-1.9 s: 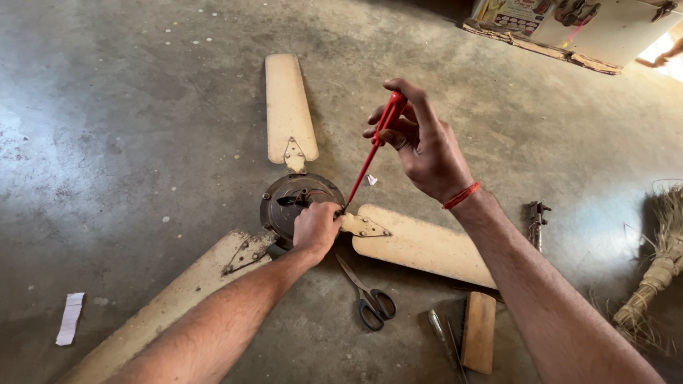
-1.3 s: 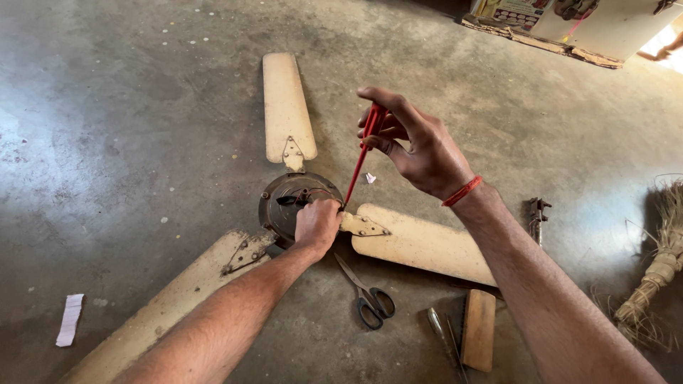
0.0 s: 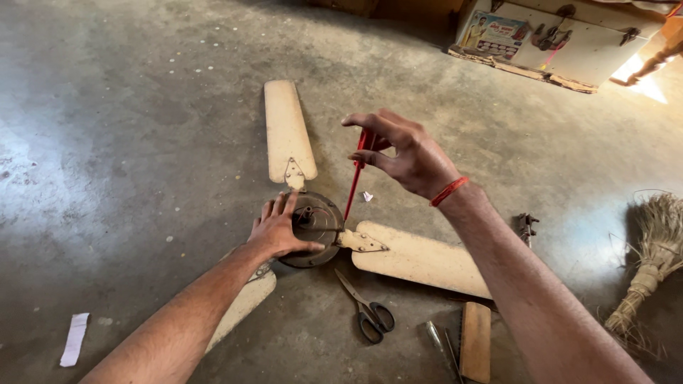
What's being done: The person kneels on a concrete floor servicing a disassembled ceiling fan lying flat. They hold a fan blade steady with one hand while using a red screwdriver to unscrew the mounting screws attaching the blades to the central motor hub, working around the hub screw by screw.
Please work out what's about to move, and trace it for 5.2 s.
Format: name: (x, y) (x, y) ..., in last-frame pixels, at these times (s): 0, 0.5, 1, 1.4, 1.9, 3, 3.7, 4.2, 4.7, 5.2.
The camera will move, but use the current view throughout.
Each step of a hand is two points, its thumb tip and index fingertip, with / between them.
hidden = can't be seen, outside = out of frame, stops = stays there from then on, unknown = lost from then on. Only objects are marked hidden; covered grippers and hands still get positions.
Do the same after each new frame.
red screwdriver: (357, 170) (370, 165) (375, 163) (373, 167) (374, 167) (371, 169) (381, 167) (378, 169) (375, 172) (372, 173)
right hand: (354, 158)/(345, 123) (362, 152)/(364, 118) (383, 144)/(375, 115) (376, 149)/(374, 125) (376, 145)/(377, 126) (381, 140)/(379, 132) (380, 136)/(393, 129) (382, 132)/(398, 129) (392, 134)/(394, 129) (386, 139)/(391, 135)

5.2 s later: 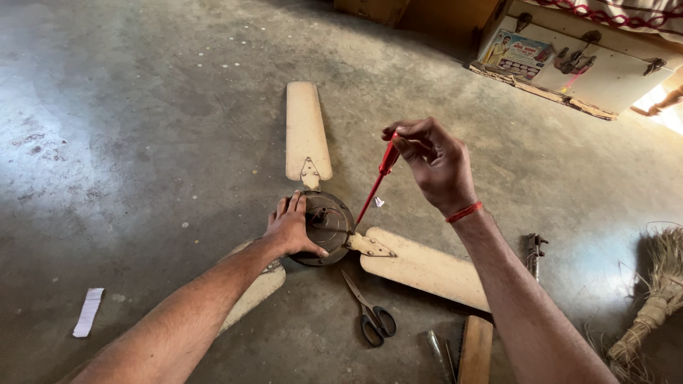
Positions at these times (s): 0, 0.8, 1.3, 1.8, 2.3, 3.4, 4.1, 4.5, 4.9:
red screwdriver: (381, 176) (386, 169) (383, 170) (386, 170) (377, 171) (399, 169) (392, 186) (389, 187) (379, 190)
right hand: (398, 144)/(403, 140) (390, 129)/(404, 131) (389, 135)/(400, 137) (395, 131)/(409, 136) (379, 134)/(389, 133) (416, 146)/(432, 123) (404, 166)/(417, 139) (401, 167)/(414, 141) (391, 166)/(404, 145)

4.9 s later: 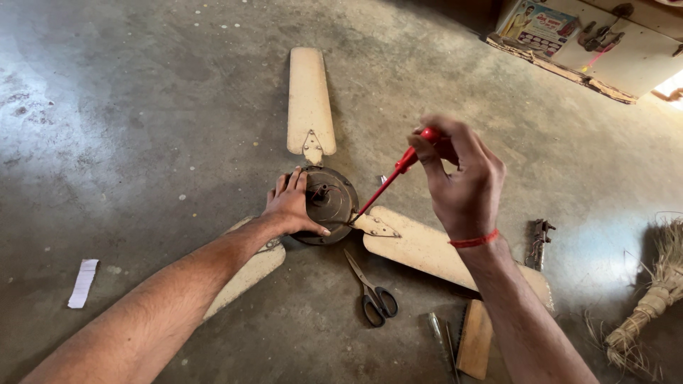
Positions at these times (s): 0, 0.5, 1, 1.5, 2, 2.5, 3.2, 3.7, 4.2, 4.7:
red screwdriver: (397, 172) (385, 169) (393, 183) (384, 189) (392, 174) (398, 166) (383, 173) (385, 174) (389, 172) (390, 170)
left hand: (324, 237)/(301, 171) (320, 239)/(298, 171) (314, 241)/(290, 178) (305, 239)/(286, 178) (310, 236)/(290, 177) stops
right hand: (412, 144)/(429, 120) (392, 133)/(409, 125) (405, 150)/(418, 147) (385, 159)/(405, 154) (398, 143)/(417, 135) (404, 135)/(424, 127) (395, 145)/(405, 137) (393, 142)/(410, 141) (398, 139)/(411, 140) (399, 139)/(414, 137)

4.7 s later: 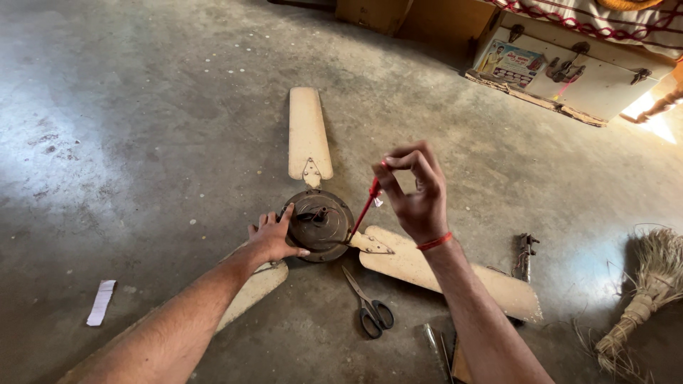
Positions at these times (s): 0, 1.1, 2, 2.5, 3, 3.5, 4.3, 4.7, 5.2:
red screwdriver: (371, 197) (370, 192) (384, 190) (375, 194) stops
left hand: (307, 257)/(290, 204) (306, 256)/(289, 204) (356, 222)/(358, 204) (375, 216)/(374, 210) stops
right hand: (377, 170)/(390, 169) (374, 162)/(383, 162) (391, 163)/(406, 162) (389, 170)/(393, 165) (393, 171)/(397, 167) (386, 168)/(396, 165) (384, 170)/(385, 153) (393, 168)/(384, 149) (392, 168)/(390, 150)

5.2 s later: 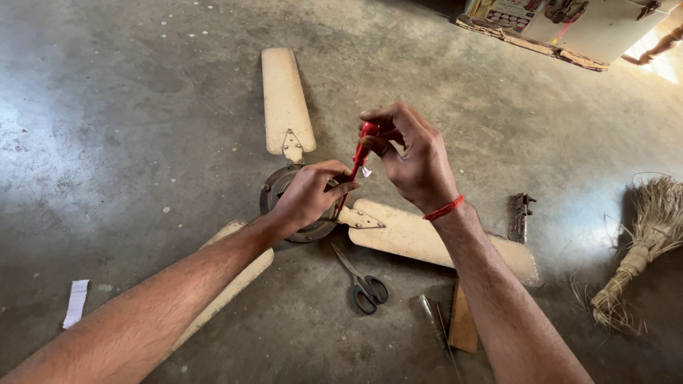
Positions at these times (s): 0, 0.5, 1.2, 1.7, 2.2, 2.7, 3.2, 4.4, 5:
red screwdriver: (356, 166) (357, 157) (267, 154) (263, 148) (258, 149) (253, 154) (227, 177) (238, 172) (234, 174)
left hand: (357, 189)/(352, 182) (353, 186)/(352, 174) (273, 182)/(265, 179) (271, 176)/(262, 177) (268, 177)/(260, 181) (266, 181)/(256, 182) (260, 220)/(254, 208) (268, 218)/(264, 210) (270, 222)/(265, 213)
right hand: (371, 140)/(367, 118) (370, 125)/(360, 102) (271, 121)/(253, 102) (275, 110)/(241, 100) (263, 112)/(231, 100) (253, 121)/(228, 105) (206, 155)/(199, 132) (196, 150)/(194, 140) (185, 152)/(188, 140)

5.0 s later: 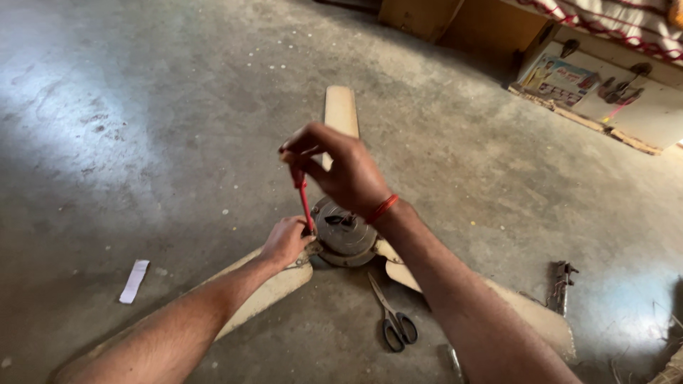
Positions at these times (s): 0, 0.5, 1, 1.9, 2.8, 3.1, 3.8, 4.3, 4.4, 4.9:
red screwdriver: (301, 190) (297, 188) (300, 192) (310, 188) (308, 194) (312, 193) (313, 196) (320, 193) stops
left hand: (314, 240)/(311, 231) (315, 240)/(311, 232) (313, 240)/(311, 229) (312, 244)/(309, 234) (299, 256)/(281, 251) stops
right hand: (286, 163)/(290, 154) (286, 165)/(280, 153) (280, 171)/(293, 155) (295, 167)/(298, 157) (305, 177)/(295, 158) (310, 177)/(303, 154) (311, 174)/(300, 157) (321, 170)/(311, 155) (311, 169)/(309, 154) (325, 162)/(326, 148)

